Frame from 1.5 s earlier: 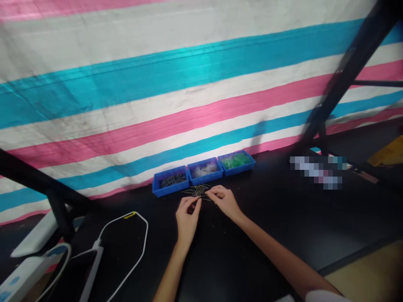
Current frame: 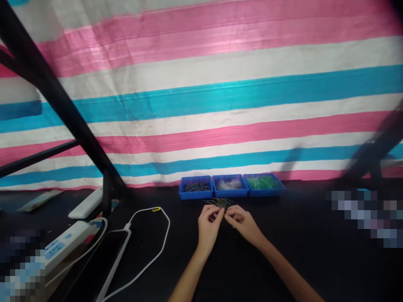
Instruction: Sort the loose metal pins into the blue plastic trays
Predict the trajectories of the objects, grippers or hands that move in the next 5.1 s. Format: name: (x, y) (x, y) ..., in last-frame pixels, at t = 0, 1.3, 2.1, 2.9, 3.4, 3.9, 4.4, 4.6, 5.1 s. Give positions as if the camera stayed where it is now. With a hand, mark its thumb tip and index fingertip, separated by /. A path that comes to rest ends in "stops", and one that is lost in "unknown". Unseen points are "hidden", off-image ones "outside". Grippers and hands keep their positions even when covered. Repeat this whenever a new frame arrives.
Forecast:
thin metal pin: hidden (216, 213) (226, 217) (225, 213) (233, 210) (235, 208) (232, 205) (228, 203) hidden
left hand: (224, 210)/(225, 211) (215, 214)/(213, 217) (224, 218)/(224, 217) (224, 212)/(222, 213) (223, 221)/(221, 213) (228, 223)/(230, 214) (218, 217)/(221, 215) stops
right hand: (227, 216)/(226, 218) (219, 213)/(218, 205) (230, 218)/(228, 218) (227, 217)/(225, 218) (235, 207)/(233, 207) (237, 205)/(235, 206) (236, 206)/(233, 206) (229, 204)/(226, 203) (221, 206)/(218, 201)

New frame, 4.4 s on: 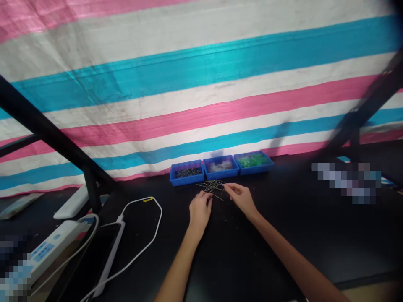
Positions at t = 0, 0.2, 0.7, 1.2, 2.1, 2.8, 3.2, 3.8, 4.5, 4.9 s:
thin metal pin: (217, 197) (215, 201) (215, 201) (217, 194) (219, 192) (218, 193) (217, 191) (217, 193) (222, 183) (201, 176)
left hand: (210, 199)/(213, 197) (210, 200)/(210, 197) (211, 199)/(212, 198) (218, 197)/(217, 195) (218, 195)/(217, 194) (219, 198)/(218, 195) (215, 194)/(215, 192) (216, 198)/(214, 196) (214, 205)/(213, 203) (216, 206)/(215, 205)
right hand: (226, 187)/(224, 186) (219, 185)/(217, 185) (212, 189)/(208, 184) (220, 194)/(217, 191) (221, 191)/(219, 192) (221, 190)/(217, 190) (220, 191)/(216, 190) (221, 192)/(218, 191) (225, 185)/(221, 183) (205, 177)/(201, 175)

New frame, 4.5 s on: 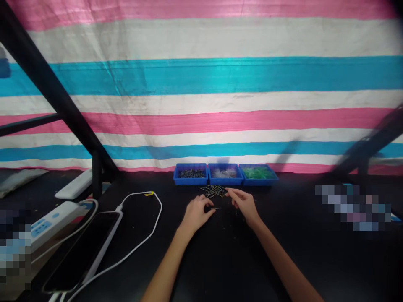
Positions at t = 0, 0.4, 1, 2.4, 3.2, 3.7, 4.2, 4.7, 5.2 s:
thin metal pin: (226, 190) (206, 179) hidden hidden hidden hidden hidden hidden hidden
thin metal pin: (217, 209) (218, 210) (213, 197) (222, 192) hidden hidden hidden hidden hidden
thin metal pin: hidden hidden hidden (214, 202) (212, 196) (223, 197) stops
left hand: (215, 210)/(214, 208) (216, 211)/(215, 210) (211, 198)/(212, 197) (211, 202)/(211, 200) (209, 197)/(210, 199) (222, 202)/(221, 201) (224, 202)/(223, 198) (220, 199)/(219, 196) (223, 203)/(223, 200)
right hand: (229, 192)/(225, 190) (211, 180)/(207, 177) (217, 195)/(214, 196) (224, 192)/(222, 192) (214, 188)/(212, 183) (226, 194)/(222, 194) (227, 196)/(224, 204) (225, 198)/(221, 201) (226, 197)/(223, 197)

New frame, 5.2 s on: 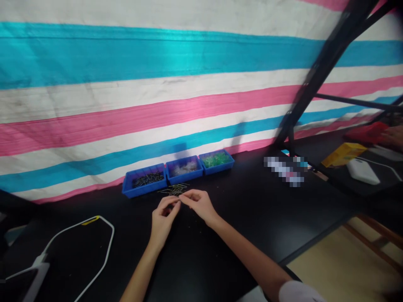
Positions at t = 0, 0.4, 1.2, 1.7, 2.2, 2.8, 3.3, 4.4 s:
thin metal pin: hidden hidden hidden (161, 202) (153, 197) (146, 197) (148, 191) (161, 180)
left hand: (180, 205)/(181, 201) (178, 204)/(178, 201) (169, 208)/(171, 207) (158, 203)/(162, 203) (153, 199)/(156, 197) (143, 198)/(145, 195) (145, 198)/(146, 194) (64, 228)/(2, 247)
right hand: (181, 198)/(180, 199) (182, 198)/(180, 198) (176, 198)/(176, 196) (150, 190)/(150, 178) (150, 196)/(154, 194) (147, 203)/(149, 204) (150, 187)/(150, 186) (164, 185)/(164, 181)

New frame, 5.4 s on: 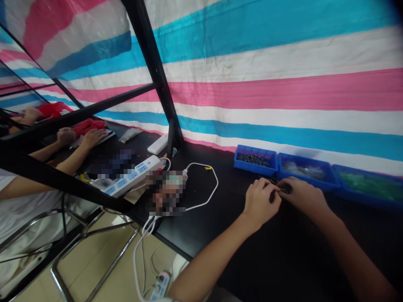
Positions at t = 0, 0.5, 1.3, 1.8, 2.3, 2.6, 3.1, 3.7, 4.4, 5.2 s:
thin metal pin: (278, 189) (276, 183) (277, 177) (273, 175) (280, 176) (278, 179) (281, 176) (285, 168) hidden hidden
thin metal pin: hidden hidden hidden hidden hidden hidden hidden (268, 188) (278, 179) (272, 179)
left hand: (277, 194)/(280, 191) (272, 185)/(270, 180) (277, 181)/(276, 175) (274, 179)/(273, 177) (279, 182)/(274, 177) (274, 178)/(267, 175) (280, 187)/(275, 180) (267, 191)/(265, 190) (275, 183)/(272, 180) (271, 178)/(269, 176)
right hand: (277, 189)/(278, 188) (281, 184)/(282, 183) (282, 178)/(277, 175) (281, 183)/(270, 174) (287, 176)/(283, 175) (288, 185)/(285, 183) (288, 173)/(279, 173) (291, 175)/(284, 169) (284, 182)/(277, 182) (275, 184)/(271, 186)

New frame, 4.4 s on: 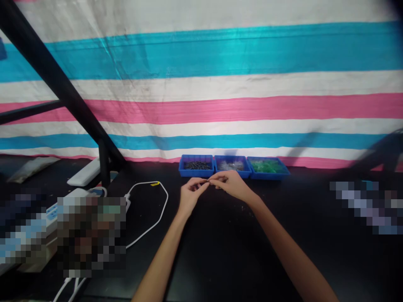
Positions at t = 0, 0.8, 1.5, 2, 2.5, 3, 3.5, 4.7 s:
thin metal pin: (208, 180) (205, 182) (213, 172) (220, 175) hidden hidden hidden hidden
thin metal pin: hidden hidden hidden hidden hidden hidden (218, 189) (226, 189)
left hand: (207, 185)/(206, 182) (203, 181)/(203, 179) (212, 190)/(210, 181) (218, 192)/(219, 187) (216, 192)/(217, 190) (221, 198)/(222, 192) (223, 203)/(220, 193) (226, 190)/(226, 188)
right hand: (211, 182)/(208, 183) (207, 185)/(205, 188) (215, 173)/(212, 173) (223, 176)/(219, 178) (224, 170)/(217, 164) (234, 189)/(230, 182) (221, 193)/(218, 189) (227, 192)/(225, 192)

